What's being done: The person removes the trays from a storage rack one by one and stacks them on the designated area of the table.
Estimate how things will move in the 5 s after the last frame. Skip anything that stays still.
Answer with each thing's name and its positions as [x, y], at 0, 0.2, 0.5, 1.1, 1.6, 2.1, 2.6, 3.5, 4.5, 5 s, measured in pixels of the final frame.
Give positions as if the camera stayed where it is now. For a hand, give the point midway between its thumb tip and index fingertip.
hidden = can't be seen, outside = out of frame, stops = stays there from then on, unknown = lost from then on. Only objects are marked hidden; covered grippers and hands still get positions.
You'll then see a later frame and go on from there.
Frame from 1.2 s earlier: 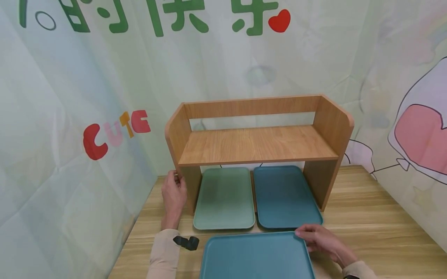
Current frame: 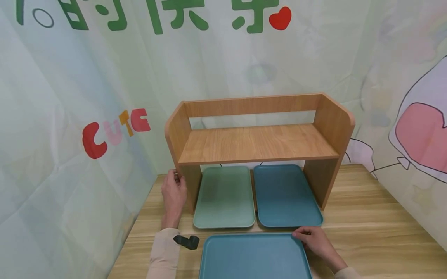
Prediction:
blue plastic tray: [286, 195] [286, 195] [286, 195] [286, 195] [286, 195] [286, 195] [286, 195] [285, 193] [276, 196] [270, 201]
right hand: [284, 233] [284, 232] [284, 232] [313, 219] [312, 213] [310, 214] [309, 215] [310, 215] [308, 212] [301, 211]

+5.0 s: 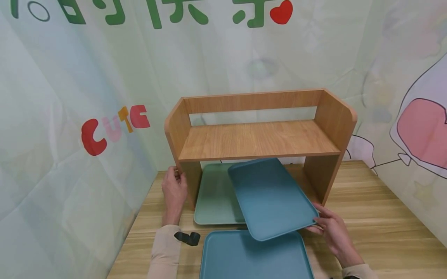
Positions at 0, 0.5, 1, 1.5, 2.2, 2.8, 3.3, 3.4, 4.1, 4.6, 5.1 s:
blue plastic tray: [270, 198] [261, 206] [253, 216] [247, 228] [246, 243] [249, 251] [252, 255] [253, 255] [255, 257] stops
right hand: [302, 207] [296, 211] [290, 212] [285, 213] [282, 215] [282, 219] [281, 221] [281, 222] [280, 224] [282, 225] [284, 226]

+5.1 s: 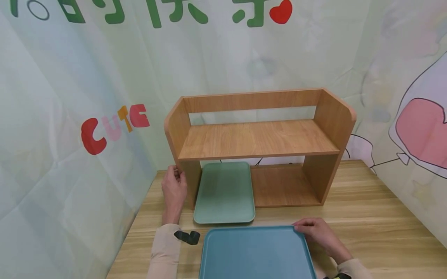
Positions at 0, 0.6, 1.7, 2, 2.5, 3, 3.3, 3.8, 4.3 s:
right hand: [283, 225] [284, 227] [282, 213] [279, 209] [270, 205] [262, 204] [257, 204] [250, 204] [246, 205]

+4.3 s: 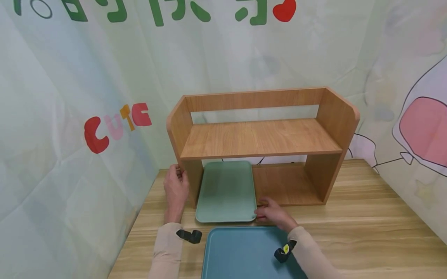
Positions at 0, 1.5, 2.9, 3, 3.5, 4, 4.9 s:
right hand: [248, 204] [243, 201] [248, 199] [248, 199] [252, 198] [254, 197] [256, 196]

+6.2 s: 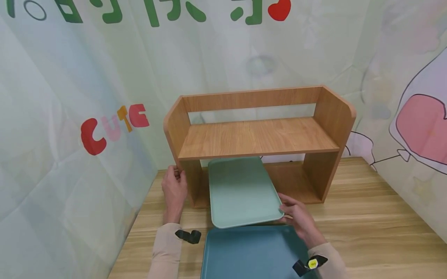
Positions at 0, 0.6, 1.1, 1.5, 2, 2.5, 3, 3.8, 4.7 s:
green plastic tray: [243, 191] [248, 196] [249, 199] [249, 201] [250, 205] [246, 214] [245, 223] [244, 234] [247, 245]
right hand: [270, 199] [279, 202] [281, 202] [282, 202] [283, 203] [282, 205] [280, 208] [279, 211] [279, 215]

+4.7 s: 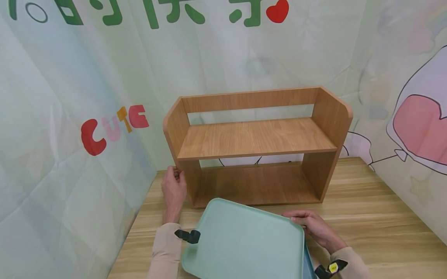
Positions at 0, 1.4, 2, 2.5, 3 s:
green plastic tray: [246, 244] [255, 251] stops

